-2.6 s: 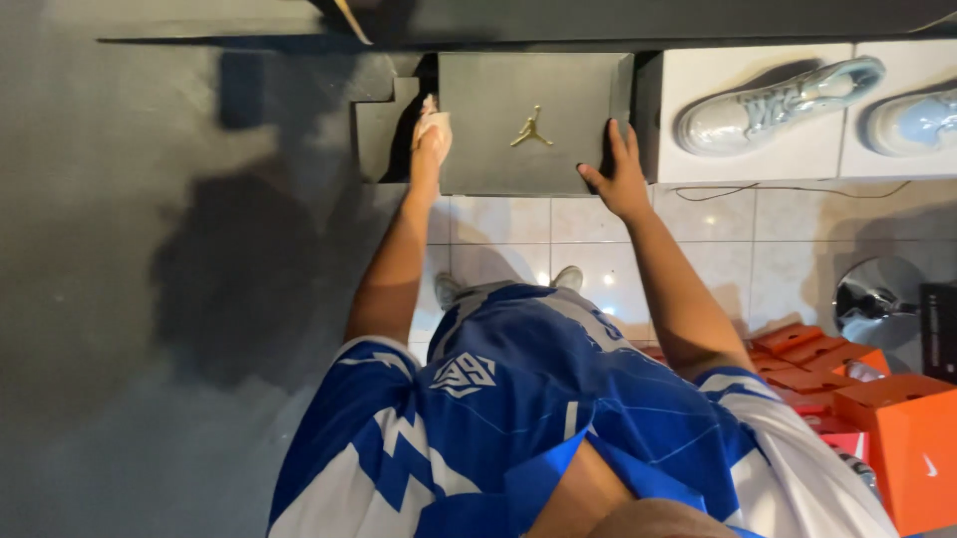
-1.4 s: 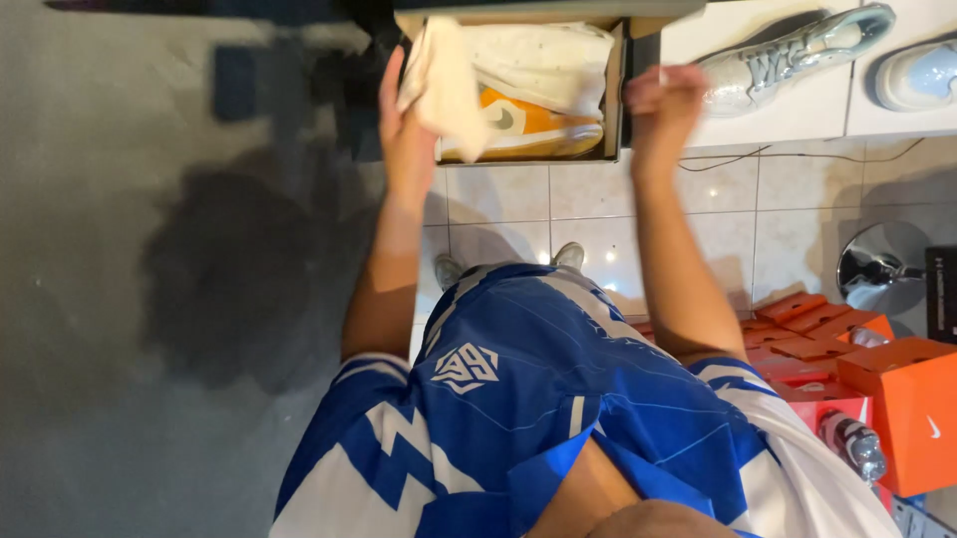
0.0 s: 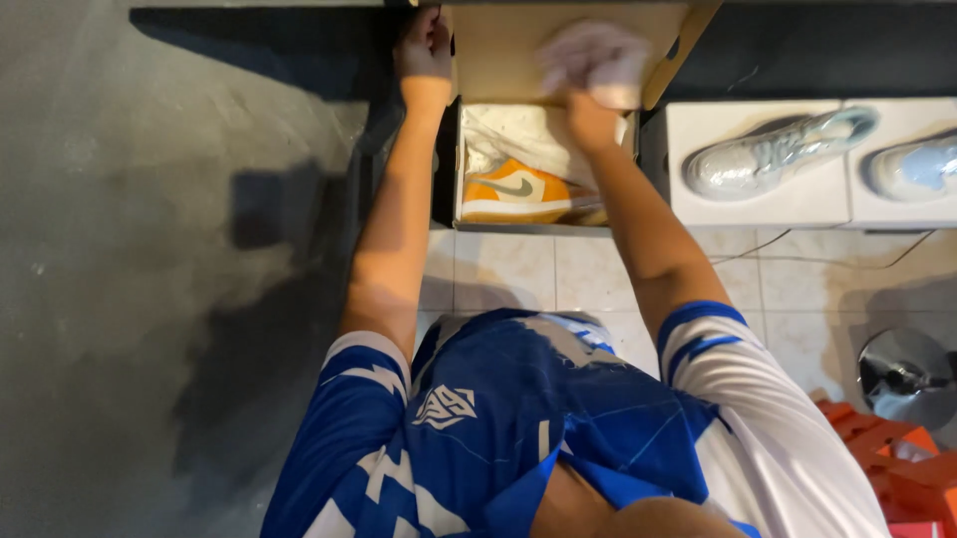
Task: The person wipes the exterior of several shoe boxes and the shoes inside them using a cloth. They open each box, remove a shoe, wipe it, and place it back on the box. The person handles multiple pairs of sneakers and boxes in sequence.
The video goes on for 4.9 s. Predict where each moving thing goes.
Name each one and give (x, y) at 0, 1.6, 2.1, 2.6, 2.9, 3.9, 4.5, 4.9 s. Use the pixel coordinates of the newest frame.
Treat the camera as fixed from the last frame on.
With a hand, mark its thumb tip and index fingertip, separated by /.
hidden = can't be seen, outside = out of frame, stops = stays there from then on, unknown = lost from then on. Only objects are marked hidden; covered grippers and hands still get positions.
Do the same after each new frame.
black Jordan shoe box: (546, 149) (635, 137) (607, 152) (774, 138) stops
cream cleaning cloth: (594, 63) (717, 181) (698, 195) (669, 304) (619, 260) (750, 359) (665, 255) (642, 203)
orange and white sneaker: (523, 194) (528, 175) (567, 205) (494, 247) (550, 279) (670, 235) (613, 238) (547, 207)
left hand: (445, 22)/(441, 10) (593, 202)/(581, 175) (557, 252)/(542, 203) (425, 212)/(495, 205) (488, 224)/(526, 216) (513, 181)/(573, 149) (607, 265)/(594, 220) (547, 261)/(535, 204)
right hand: (546, 81)/(551, 48) (783, 170)/(751, 163) (740, 154)/(714, 155) (726, 310)/(700, 265) (602, 332)/(608, 238) (693, 211)/(654, 187) (659, 208)/(650, 163) (560, 266)/(582, 195)

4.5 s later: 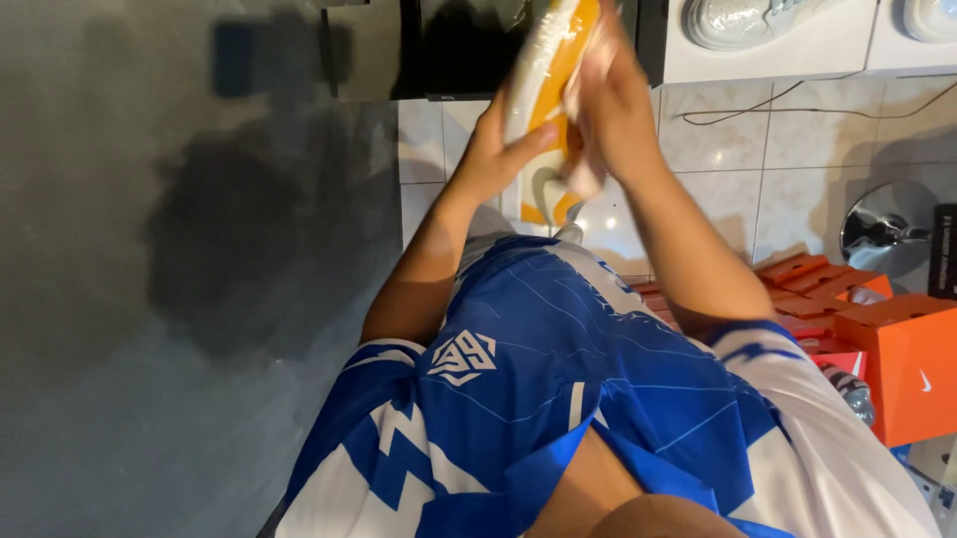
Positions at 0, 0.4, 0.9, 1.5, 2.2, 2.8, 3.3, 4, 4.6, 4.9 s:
cream cleaning cloth: (588, 120) (570, 61) (603, 45) (695, 96) (526, 105) (600, 166) (597, 64) (613, 67) (624, 149) (597, 139)
orange and white sneaker: (549, 102) (484, 68) (502, 85) (565, 58) (499, 65) (551, 92) (504, 33) (507, 39) (517, 29) (531, 31)
left hand: (545, 131)/(535, 80) (489, 129)/(475, 64) (415, 65)/(439, 35) (487, 113)/(446, 28) (491, 90)/(433, 31) (427, 146)/(438, 48) (458, 68)/(421, 3) (480, 83)/(444, 21) (481, 83)/(446, 22) (493, 84)/(461, 24)
right hand: (582, 67)/(577, 13) (492, 135)/(508, 55) (604, 109)/(594, 65) (707, 83)/(687, 51) (568, 173)/(575, 130) (646, 120)/(640, 105) (620, 14)/(621, 29) (611, 15)/(639, 20) (617, 80)/(625, 107) (633, 86)/(609, 102)

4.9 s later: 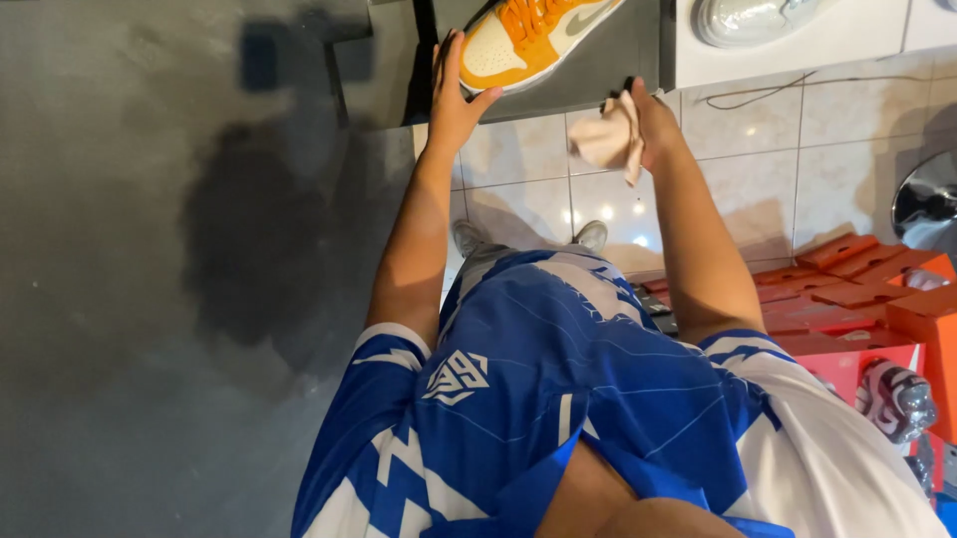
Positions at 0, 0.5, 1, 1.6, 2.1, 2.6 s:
cream cleaning cloth: (607, 138) (605, 131) (611, 152) (825, 31) outside outside
orange and white sneaker: (531, 36) (541, 29) (540, 29) outside stops
left hand: (497, 92)/(460, 37) (499, 90)/(464, 33) (501, 84)/(463, 29) (703, 12)/outside outside outside
right hand: (639, 80)/(617, 98) (646, 83)/(632, 91) (613, 96)/(614, 97) (822, 34)/outside outside outside

